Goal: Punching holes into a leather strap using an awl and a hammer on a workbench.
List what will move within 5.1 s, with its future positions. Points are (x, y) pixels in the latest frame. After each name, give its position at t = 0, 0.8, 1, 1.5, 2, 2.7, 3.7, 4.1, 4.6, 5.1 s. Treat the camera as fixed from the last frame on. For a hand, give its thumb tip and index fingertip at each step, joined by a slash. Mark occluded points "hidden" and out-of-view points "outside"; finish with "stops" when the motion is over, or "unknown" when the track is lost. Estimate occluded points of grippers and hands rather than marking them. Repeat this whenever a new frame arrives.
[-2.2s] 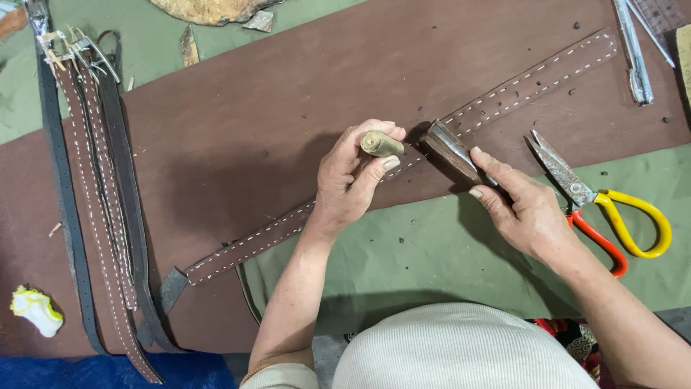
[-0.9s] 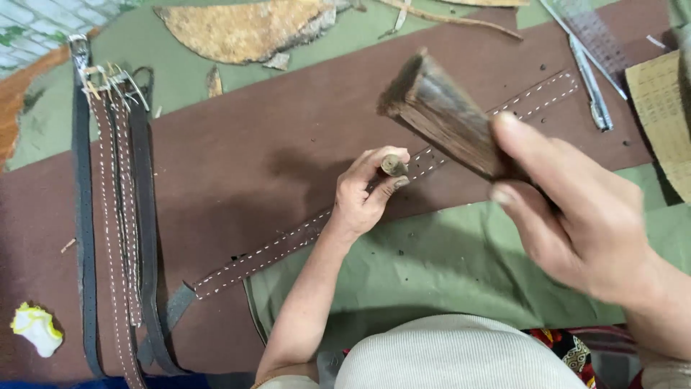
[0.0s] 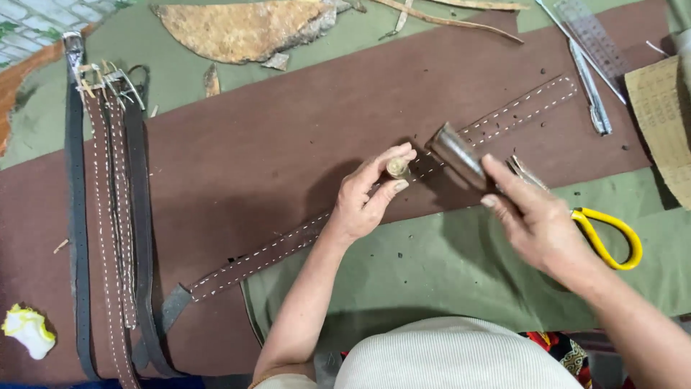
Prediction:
wooden-handled awl: (398, 169) (380, 163) (382, 169) (379, 168) (352, 160) (365, 164) (375, 167) (384, 164) (396, 164) (399, 168)
wooden mallet: (470, 168) (456, 176) (455, 176) (455, 176) (455, 176) (455, 175) (455, 175) (454, 175) (451, 145) (442, 154)
left hand: (400, 180)/(404, 150) (408, 163)/(380, 151) (400, 173)/(395, 154) (409, 177)/(377, 161) (362, 165)/(362, 163) (370, 178)/(379, 162) (383, 175)/(392, 164) (400, 172)/(402, 163) (412, 179)/(414, 170) (416, 184)/(389, 197)
right hand: (489, 205)/(488, 162) (472, 207)/(469, 170) (472, 206)/(468, 170) (470, 206)/(468, 170) (469, 206)/(467, 169) (469, 206)/(466, 169) (468, 205)/(465, 169) (467, 205)/(464, 169) (475, 182)/(472, 139) (470, 216)/(481, 166)

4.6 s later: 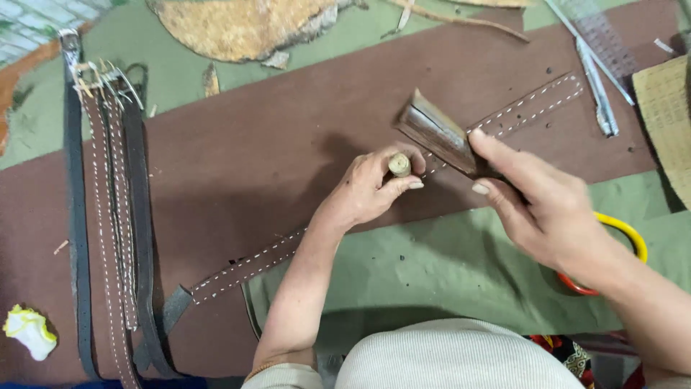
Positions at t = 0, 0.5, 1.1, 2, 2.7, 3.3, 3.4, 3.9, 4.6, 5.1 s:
wooden-handled awl: (401, 165) (404, 170) (408, 175) (450, 216) (466, 205) (451, 203) (451, 203) (450, 203) (437, 192) (426, 178)
wooden mallet: (459, 147) (448, 157) (564, 140) (542, 121) stops
brown leather strap with white stitching: (432, 162) (432, 162) (432, 162) (415, 171) (412, 172) (411, 171) (411, 172) (410, 173) (407, 175) (430, 173)
left hand: (417, 181)/(419, 172) (421, 185)/(393, 199) (424, 191)/(426, 175) (402, 179)/(405, 171) (400, 175)/(403, 172) (401, 175)/(404, 171) (400, 175)/(403, 172) (400, 175)/(404, 171) (398, 177)/(397, 166) (426, 202)/(424, 150)
right hand: (482, 185)/(480, 141) (476, 219)/(489, 169) (564, 162)/(575, 133) (456, 211)/(437, 223) (471, 224)/(473, 202) (452, 215)/(453, 195) (452, 215)/(452, 196) (451, 215)/(451, 194) (450, 203)/(439, 180) (443, 192)/(443, 192)

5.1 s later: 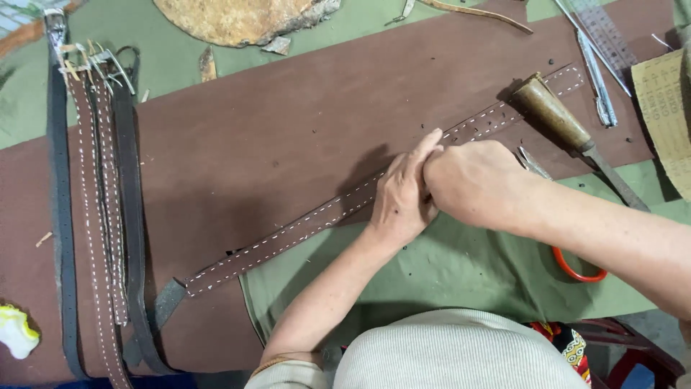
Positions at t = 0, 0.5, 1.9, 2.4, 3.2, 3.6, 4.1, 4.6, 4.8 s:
wooden-handled awl: (434, 165) (422, 148) (417, 167) (431, 176) (456, 197) (465, 198) (456, 200) (450, 200) (450, 199)
wooden mallet: (564, 128) (564, 128) (451, 141) (575, 108) (582, 121) stops
brown leather strap with white stitching: (369, 192) (369, 192) (369, 192) (369, 192) (419, 162) stops
left hand: (434, 190)/(435, 136) (439, 162)/(422, 148) (423, 175)/(420, 157) (423, 183)/(428, 160) (404, 168)/(403, 164) (407, 164)/(405, 164) (405, 163)/(404, 158) stops
right hand: (451, 180)/(449, 180) (491, 138)/(493, 103) (488, 185)/(479, 137) (548, 143)/(563, 118) (469, 193)/(452, 198) (469, 216)/(470, 193) (463, 213)/(463, 193) (458, 212)/(458, 193) (455, 211)/(455, 190)

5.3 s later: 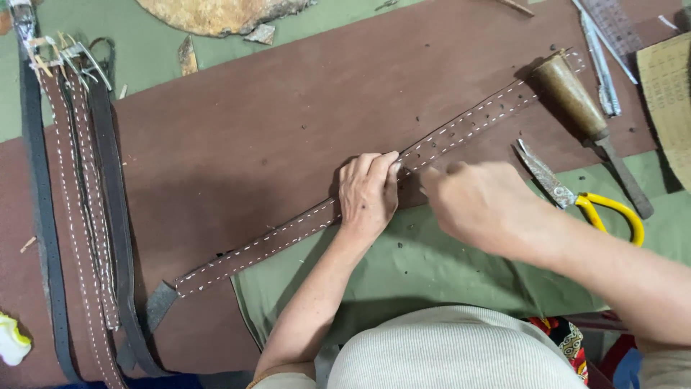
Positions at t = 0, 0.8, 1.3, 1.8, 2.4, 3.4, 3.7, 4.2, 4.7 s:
wooden-handled awl: (434, 183) (412, 158) (412, 167) (400, 166) (429, 181) (445, 198) (471, 195) (454, 198) (454, 197)
wooden mallet: (580, 113) (575, 95) (587, 114) (445, 146) (595, 109) stops
brown leather strap with white stitching: (406, 162) (433, 162) (433, 162) (433, 162) (433, 162) (416, 160) stops
left hand: (396, 165)/(396, 156) (415, 171)/(417, 155) (415, 175)/(418, 158) (412, 178)/(403, 167) (422, 186)/(425, 164) (405, 163)/(399, 166) stops
right hand: (447, 193)/(444, 195) (565, 122)/(590, 84) (605, 171)/(665, 109) (499, 193)/(468, 145) (471, 218)/(488, 156) (459, 222)/(448, 199) (484, 208)/(471, 192) (459, 215)/(461, 191) (459, 213)/(459, 189)

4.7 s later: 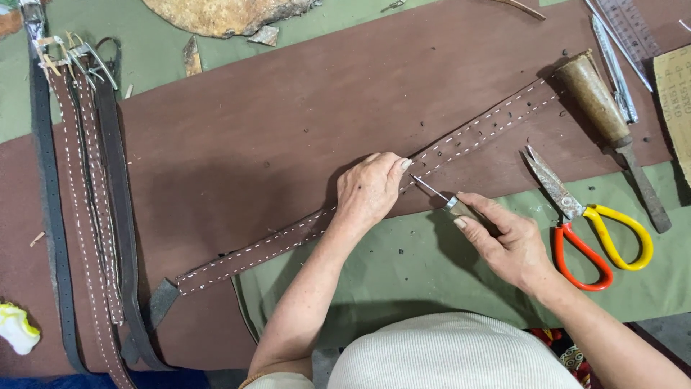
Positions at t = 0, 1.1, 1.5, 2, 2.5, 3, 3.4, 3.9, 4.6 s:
wooden-handled awl: (455, 204) (423, 183) (410, 173) (416, 182) (416, 180) (447, 216) (442, 215) (450, 205) (449, 204)
wooden mallet: (604, 113) (604, 113) (596, 104) (532, 149) (524, 100) (592, 127) stops
brown leather strap with white stitching: (412, 170) (430, 178) (430, 178) (430, 178) (430, 178) (430, 178) (421, 175) (415, 172) (414, 170)
left hand: (402, 165)/(400, 170) (430, 201)/(435, 156) (409, 183)/(415, 169) (414, 189)/(417, 170) (408, 189)/(415, 166) (432, 209)/(443, 189) (407, 192)/(405, 169) (400, 170)/(406, 172) (402, 169)/(407, 177)
right hand: (459, 220)/(460, 196) (437, 200)/(445, 192) (587, 127)/(626, 96) (551, 233)/(571, 154) (521, 147)/(549, 96) (466, 200)/(453, 167) (449, 216)/(426, 215) (454, 224)/(449, 195) (457, 224)/(448, 204)

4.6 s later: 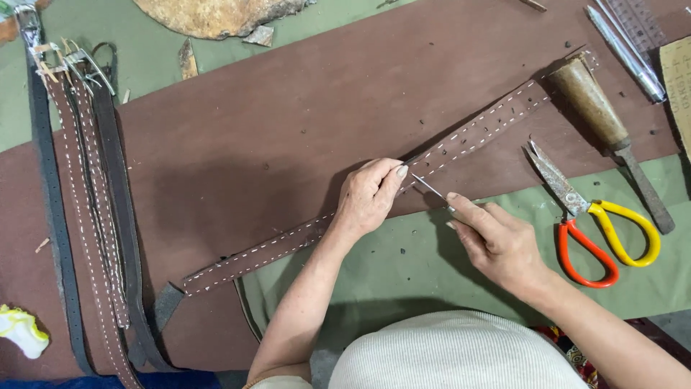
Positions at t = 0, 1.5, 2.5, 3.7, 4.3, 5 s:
wooden-handled awl: (450, 203) (438, 192) (443, 202) (433, 188) (421, 181) (404, 170)
wooden mallet: (601, 119) (601, 119) (601, 119) (601, 119) (601, 119) (586, 113)
brown leather strap with white stitching: (412, 172) (405, 171) (402, 166) (402, 169) (318, 218) (318, 218)
left hand: (401, 169)/(407, 176) (397, 169)/(400, 175) (390, 163)/(396, 173) (392, 167)/(389, 160) (383, 195)/(387, 169) (417, 183)/(415, 178)
right hand: (459, 223)/(450, 203) (466, 219)/(442, 191) (446, 212)/(436, 195) (449, 209)/(435, 186) (374, 189)/(389, 171) (580, 139)/(616, 106)

